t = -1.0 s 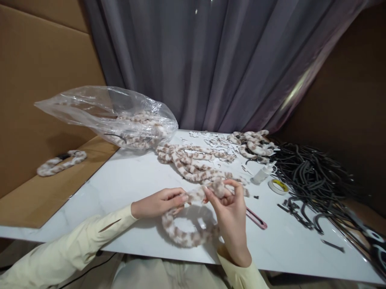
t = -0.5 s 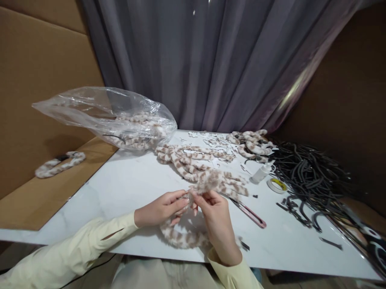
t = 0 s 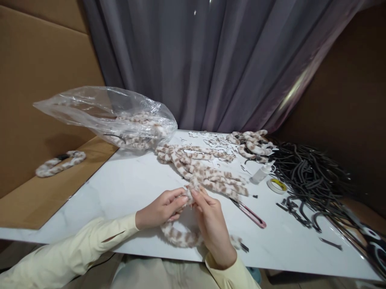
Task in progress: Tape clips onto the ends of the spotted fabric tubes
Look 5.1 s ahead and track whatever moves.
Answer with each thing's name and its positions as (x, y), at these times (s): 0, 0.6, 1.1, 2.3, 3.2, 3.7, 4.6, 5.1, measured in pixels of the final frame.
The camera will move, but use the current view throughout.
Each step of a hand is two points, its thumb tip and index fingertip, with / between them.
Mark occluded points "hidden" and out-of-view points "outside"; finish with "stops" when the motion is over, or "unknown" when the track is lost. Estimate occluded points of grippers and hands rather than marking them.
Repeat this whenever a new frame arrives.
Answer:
spotted furry fabric tube: (176, 237) (175, 233) (175, 232) (134, 181) (135, 182) (137, 191) (153, 218) (153, 197)
pink-handled thread snips: (249, 213) (249, 213) (249, 213) (249, 213) (249, 213) (249, 213) (253, 218) (228, 214)
left hand: (189, 197)/(185, 206) (186, 194)/(184, 202) (185, 194)/(180, 203) (185, 215)/(180, 224) (184, 218)/(185, 225) (156, 165)/(149, 167) (187, 199)/(193, 200) (189, 200)/(188, 207)
right hand: (192, 190)/(190, 204) (195, 192)/(192, 201) (191, 196)/(183, 199) (194, 214)/(185, 218) (193, 217)/(183, 205) (208, 228)/(199, 219) (266, 229)/(248, 210) (225, 224)/(214, 213)

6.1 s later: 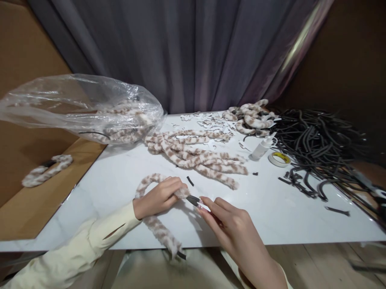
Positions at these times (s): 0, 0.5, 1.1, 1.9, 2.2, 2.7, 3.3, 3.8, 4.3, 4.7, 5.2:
spotted furry fabric tube: (140, 191) (140, 189) (138, 192) (137, 191) (143, 212) (141, 212) (142, 214) stops
pink-handled thread snips: (201, 205) (199, 201) (192, 203) (187, 201) (189, 196) (191, 197) (195, 196) (192, 201) (193, 200) (191, 203) (191, 199)
left hand: (183, 191)/(187, 195) (180, 201)/(173, 205) (176, 198)/(167, 209) (176, 199)/(172, 211) (163, 183)/(169, 172) (168, 185)/(173, 186) (171, 189)/(174, 192) (172, 193)/(181, 184) (172, 188)/(172, 195) (174, 189)/(176, 193) (173, 185)/(175, 190)
right hand: (204, 207)/(198, 201) (202, 202)/(197, 199) (195, 205)/(193, 203) (191, 203)/(189, 200) (192, 198)/(191, 198) (191, 197)/(189, 203) (193, 195)/(191, 202) (190, 201)/(188, 207) (191, 200)/(188, 206) (189, 203)/(186, 210) (187, 199)/(184, 205)

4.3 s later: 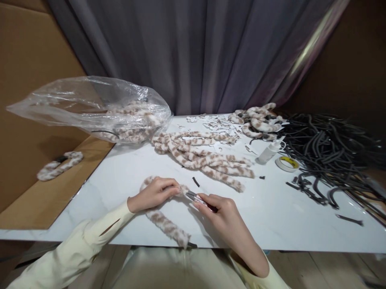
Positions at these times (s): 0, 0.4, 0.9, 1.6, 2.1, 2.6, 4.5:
pink-handled thread snips: (200, 201) (198, 203) (198, 199) (199, 202) (199, 201) (211, 200) (298, 192)
left hand: (179, 188)/(178, 195) (181, 189)/(183, 193) (181, 184)/(182, 190) (180, 185)/(185, 187) (181, 187)/(185, 187) (181, 187)/(181, 195) (200, 224)/(207, 212)
right hand: (198, 200)/(195, 207) (195, 203)/(193, 210) (194, 199)/(191, 205) (196, 202)/(197, 214) (195, 202)/(195, 213) (206, 203)/(203, 202) (299, 194)/(295, 189)

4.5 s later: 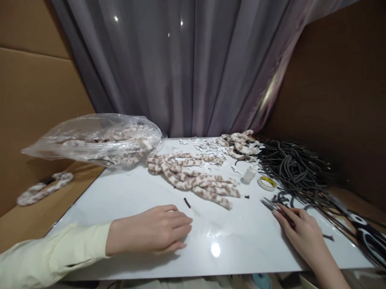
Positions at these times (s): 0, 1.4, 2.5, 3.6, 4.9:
spotted furry fabric tube: hidden (182, 177) (142, 198) (144, 208) (146, 209)
left hand: (189, 245)/(196, 232) (177, 170)/(178, 177) (116, 161)/(108, 173) (132, 174)/(121, 185) (144, 196)/(153, 198)
right hand: (278, 212)/(276, 208) (196, 181)/(194, 180) (207, 147)/(208, 145) unknown

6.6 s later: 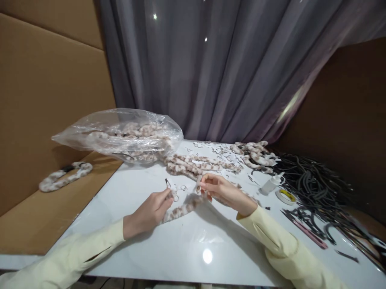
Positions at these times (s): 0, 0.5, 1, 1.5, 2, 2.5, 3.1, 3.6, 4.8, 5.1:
spotted furry fabric tube: (176, 213) (188, 213) (189, 214) (189, 210) (189, 211) (187, 209) (188, 211) (192, 208) (197, 203) (195, 203)
metal clip with white strip: (198, 185) (193, 195) (189, 204) (189, 201) (190, 203) (191, 201) (193, 199) (197, 174) hidden hidden
left hand: (173, 196)/(168, 202) (183, 204)/(182, 214) (182, 205)/(184, 212) (183, 203)/(184, 208) (186, 203)/(184, 207) (189, 204)/(187, 201) (191, 204)/(187, 202) (200, 179)/(197, 188) (205, 184)/(203, 192) (202, 191)/(197, 199)
right hand: (198, 183)/(203, 186) (197, 194)/(199, 197) (191, 197)/(192, 203) (195, 198)/(189, 199) (191, 199)/(191, 197) (194, 196)/(199, 190) (190, 197)/(193, 198) (204, 179)/(198, 179) (208, 174)/(203, 169) (202, 181)/(195, 173)

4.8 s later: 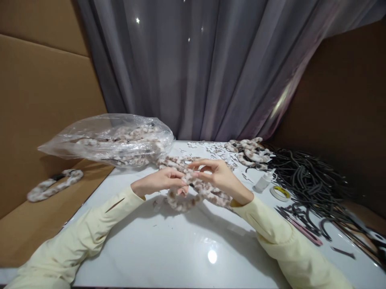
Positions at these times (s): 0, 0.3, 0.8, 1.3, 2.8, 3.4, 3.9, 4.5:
spotted furry fabric tube: (180, 206) (179, 205) (186, 200) (187, 200) (185, 196) (187, 195) (179, 205) (185, 214)
metal clip with white strip: hidden hidden (189, 201) (192, 206) (192, 199) (192, 199) (194, 203) (204, 196)
white tape roll with yellow core: (280, 193) (280, 193) (280, 193) (280, 193) (280, 193) (280, 193) (262, 202) (237, 215)
left hand: (189, 185)/(188, 193) (187, 192)/(182, 201) (181, 202)/(188, 192) (177, 206)/(188, 195) (189, 197)/(178, 206) (187, 197)/(181, 207) (192, 198)/(186, 211) (201, 189)/(201, 205)
right hand: (191, 174)/(187, 169) (186, 182)/(182, 174) (187, 190)/(183, 190) (189, 204)/(190, 199) (193, 197)/(188, 196) (190, 196)/(186, 194) unknown

